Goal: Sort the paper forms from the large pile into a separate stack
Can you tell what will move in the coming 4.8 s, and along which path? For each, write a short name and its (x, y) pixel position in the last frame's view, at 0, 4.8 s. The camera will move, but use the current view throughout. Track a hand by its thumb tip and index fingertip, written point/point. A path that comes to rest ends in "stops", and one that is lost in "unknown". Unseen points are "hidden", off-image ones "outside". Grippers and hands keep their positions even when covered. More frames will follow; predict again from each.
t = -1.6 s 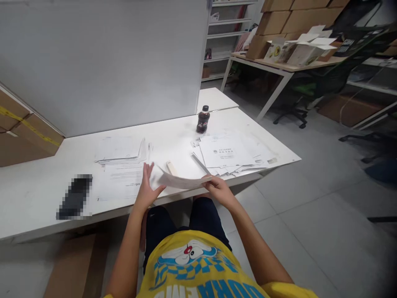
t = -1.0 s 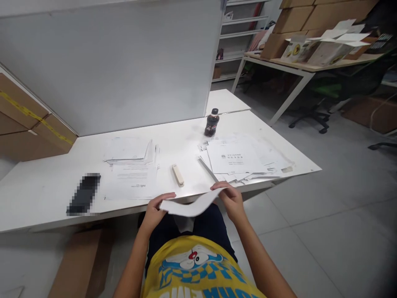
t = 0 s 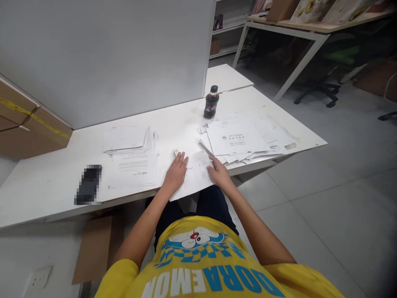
white printed paper form: (195, 176) (235, 139)
right hand: (208, 168)/(205, 158) (233, 157)/(225, 149)

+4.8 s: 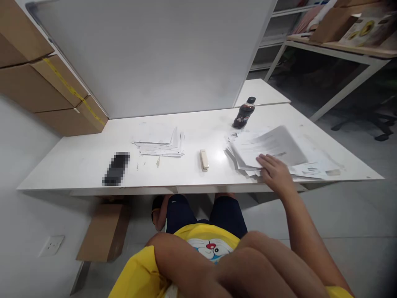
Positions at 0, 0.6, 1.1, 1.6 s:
white printed paper form: (270, 149) (262, 152) stops
plain white paper form: (158, 135) (158, 135) (153, 139) (189, 149)
right hand: (265, 168)/(257, 158) (173, 153)/(171, 143) (178, 149)/(174, 150) (225, 170)/(219, 164)

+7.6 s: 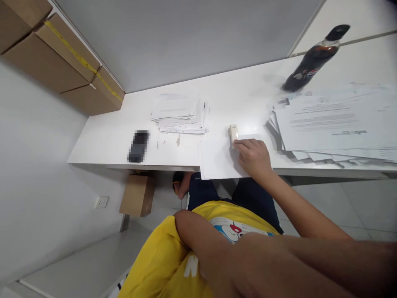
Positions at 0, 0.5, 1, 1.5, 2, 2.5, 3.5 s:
plain white paper form: (225, 158) (229, 158) (262, 157) (315, 120) (335, 120) stops
white form with a few text lines: (177, 109) (177, 109) (177, 109) (171, 107) (197, 123) (232, 164) (236, 167)
right hand: (240, 152)/(230, 147) (233, 172)/(229, 155) (290, 171)/(276, 152) (327, 148)/(310, 133) (258, 166)/(246, 159) (248, 163)/(244, 160) (262, 167)/(263, 151)

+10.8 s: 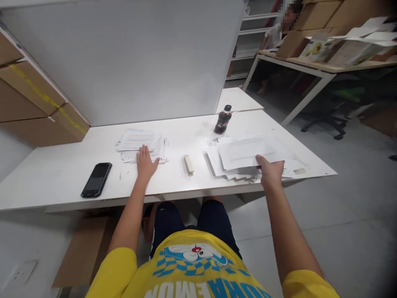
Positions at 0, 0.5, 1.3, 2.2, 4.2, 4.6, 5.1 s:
white form with dense text: (138, 139) (139, 143) (190, 187) (182, 175) hidden (202, 194) (199, 190)
left hand: (157, 158)/(147, 147) (154, 155)/(152, 151) (151, 152)/(147, 147) (189, 193)/(199, 184) (188, 182)/(189, 169) (192, 179)/(195, 167) (190, 173)/(193, 164)
right hand: (255, 155)/(268, 149) (253, 161)/(281, 154) (211, 176)/(207, 173) (202, 177)/(198, 174) unknown

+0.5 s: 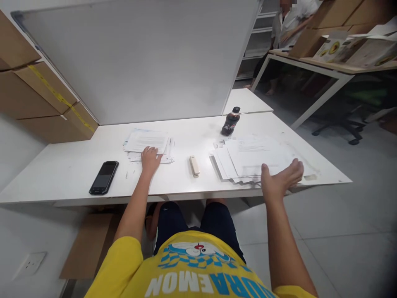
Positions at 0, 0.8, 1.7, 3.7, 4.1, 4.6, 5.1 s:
white form with dense text: (146, 142) (197, 188) (190, 176) hidden (208, 196) (205, 192) (205, 187)
left hand: (160, 154)/(159, 151) (157, 152)/(154, 147) (195, 194)/(206, 186) (194, 183)/(195, 170) (198, 180)/(201, 168) (197, 174)/(200, 166) (198, 174)/(201, 169)
right hand: (262, 165)/(293, 159) (218, 178)/(214, 175) (210, 179)/(205, 175) unknown

